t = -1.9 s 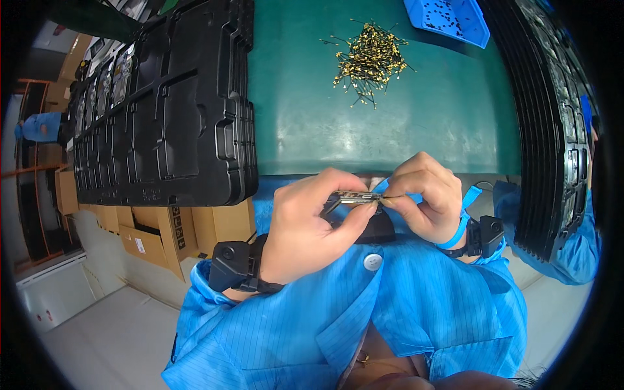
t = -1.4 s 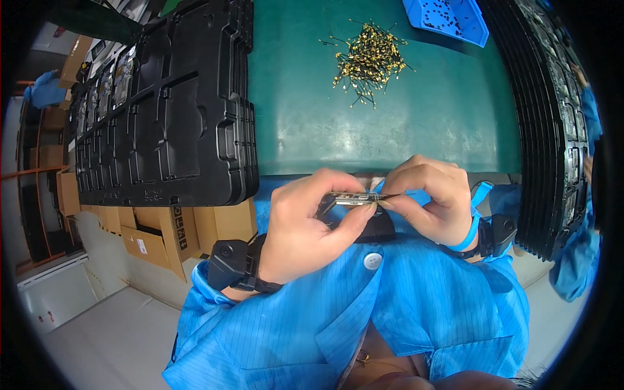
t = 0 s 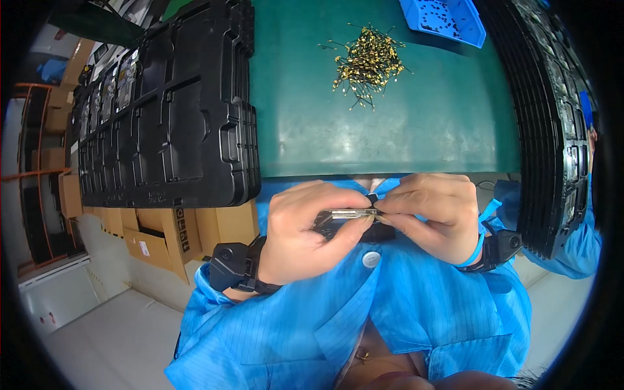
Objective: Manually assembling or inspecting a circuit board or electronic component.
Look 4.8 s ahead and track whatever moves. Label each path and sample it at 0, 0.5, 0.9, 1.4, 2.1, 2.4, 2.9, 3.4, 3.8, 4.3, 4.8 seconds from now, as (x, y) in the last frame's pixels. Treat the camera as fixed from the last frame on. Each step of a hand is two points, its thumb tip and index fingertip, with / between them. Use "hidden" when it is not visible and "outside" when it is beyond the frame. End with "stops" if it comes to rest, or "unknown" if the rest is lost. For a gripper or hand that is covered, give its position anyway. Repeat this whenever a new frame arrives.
dark circuit board: (346, 215) (346, 217) (348, 218) (348, 216) (347, 207) (348, 203) (347, 207) (347, 211) (347, 214) (346, 204) (343, 188)
short black cable with gold connectors: (380, 213) (380, 214) (382, 215) (382, 212) (383, 207) (387, 203) (387, 201) (389, 205) (390, 204) (373, 167) (354, 130)
left hand: (363, 220)/(363, 206) (369, 222)/(362, 207) (369, 223)/(363, 209) (367, 219)/(364, 206) (364, 216)/(363, 201) (365, 218)/(363, 193) (364, 218)/(365, 194) (363, 218)/(366, 201) (364, 217)/(366, 202) (359, 186)/(333, 152) (340, 144)/(315, 116)

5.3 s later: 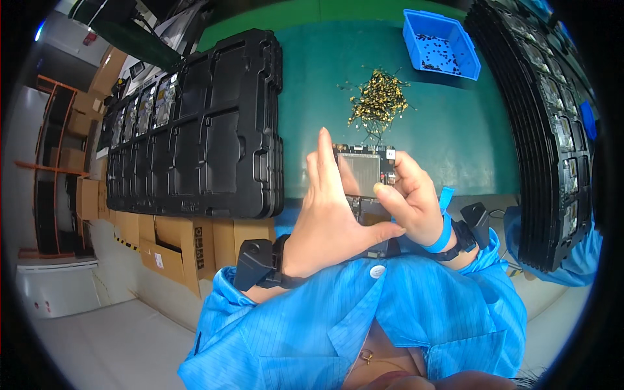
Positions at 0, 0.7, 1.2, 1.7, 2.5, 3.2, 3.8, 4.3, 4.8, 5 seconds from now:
dark circuit board: (365, 195) (362, 211) (350, 217) (352, 232) (364, 232) (370, 237) stops
short black cable with gold connectors: (378, 141) hidden hidden hidden (380, 203) (384, 227) stops
left hand: (395, 227)/(319, 130) (351, 230)/(369, 201) (351, 212)/(350, 200) (361, 210)/(346, 214) (365, 223)/(354, 216) (366, 240)/(359, 227) (365, 244)/(358, 232) (363, 236)/(356, 228) stops
right hand: (371, 190)/(367, 156) (368, 201)/(377, 190) (358, 212)/(362, 198) (383, 198)/(375, 200) (385, 218)/(387, 212) (399, 240)/(385, 223) (396, 244)/(385, 226) (385, 234)/(385, 221) (396, 240)/(386, 220) unknown

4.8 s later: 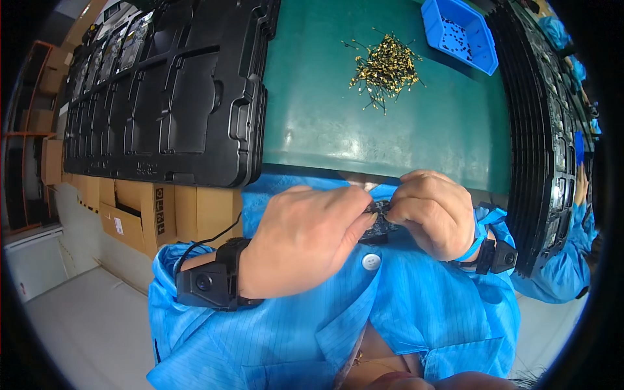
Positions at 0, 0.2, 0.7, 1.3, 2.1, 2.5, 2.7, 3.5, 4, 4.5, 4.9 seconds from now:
short black cable with gold connectors: (384, 214) (384, 214) (385, 213) (385, 215) (385, 214) (384, 214) (383, 215) (390, 202) (386, 207) stops
left hand: (361, 222)/(358, 209) (361, 222)/(358, 209) (363, 223)/(361, 210) (363, 223)/(360, 213) (364, 222)/(359, 209) (362, 223)/(356, 211) (362, 224)/(357, 215) (366, 207)/(359, 199) (370, 211)/(359, 203) stops

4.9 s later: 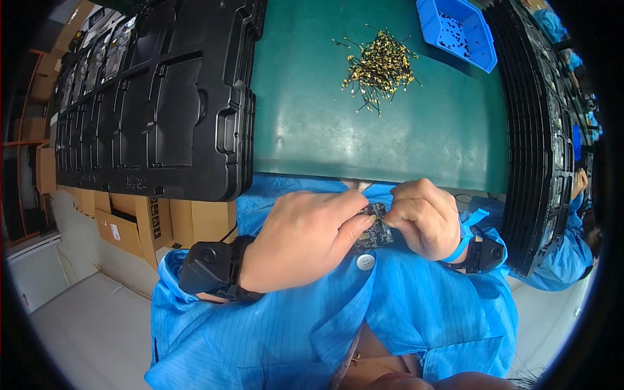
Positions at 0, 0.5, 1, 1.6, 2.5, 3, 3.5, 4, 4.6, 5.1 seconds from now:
dark circuit board: (369, 227) (368, 227) (369, 228) (369, 229) (374, 231) (376, 232) (377, 232) (378, 231) stops
left hand: (365, 224)/(356, 215) (366, 225)/(355, 215) (367, 224)/(356, 217) (367, 233)/(355, 221) (373, 239)/(360, 225) (374, 238)/(361, 225) unknown
right hand: (384, 223)/(389, 211) (383, 222)/(389, 211) (386, 221)/(391, 212) (389, 229)/(391, 217) (384, 236)/(383, 221) (385, 232)/(392, 221) stops

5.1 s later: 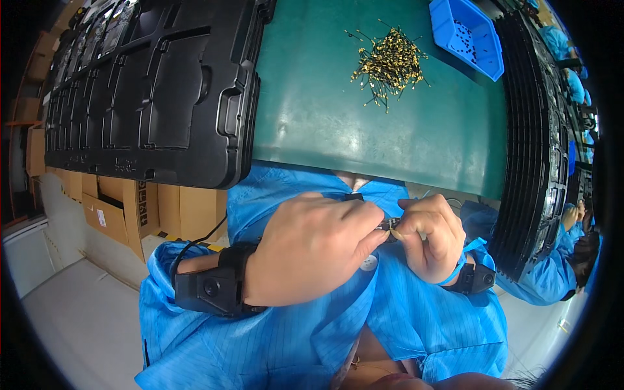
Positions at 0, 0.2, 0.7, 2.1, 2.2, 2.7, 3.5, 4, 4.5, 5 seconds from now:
dark circuit board: (385, 227) (387, 229) (391, 234) (366, 222) (367, 223) (374, 223) stops
short black cable with gold connectors: (392, 225) (394, 227) (396, 234) (382, 207) (383, 208) (384, 213) (384, 214) (383, 217) stops
left hand: (374, 237)/(367, 226) (377, 239)/(368, 229) (374, 244)/(373, 234) (363, 212)/(361, 202) (363, 213)/(361, 203) (368, 214)/(356, 210) (372, 219)/(358, 212) (364, 226)/(357, 212) (365, 227)/(359, 214) (369, 229)/(364, 216)
right hand: (386, 232)/(398, 223) (387, 235)/(399, 226) (387, 238)/(399, 231) (382, 214)/(388, 208) (383, 216)/(390, 210) (395, 222)/(394, 210) (400, 225)/(397, 211) (397, 227)/(397, 212) (387, 228)/(397, 211) (389, 229)/(395, 215)

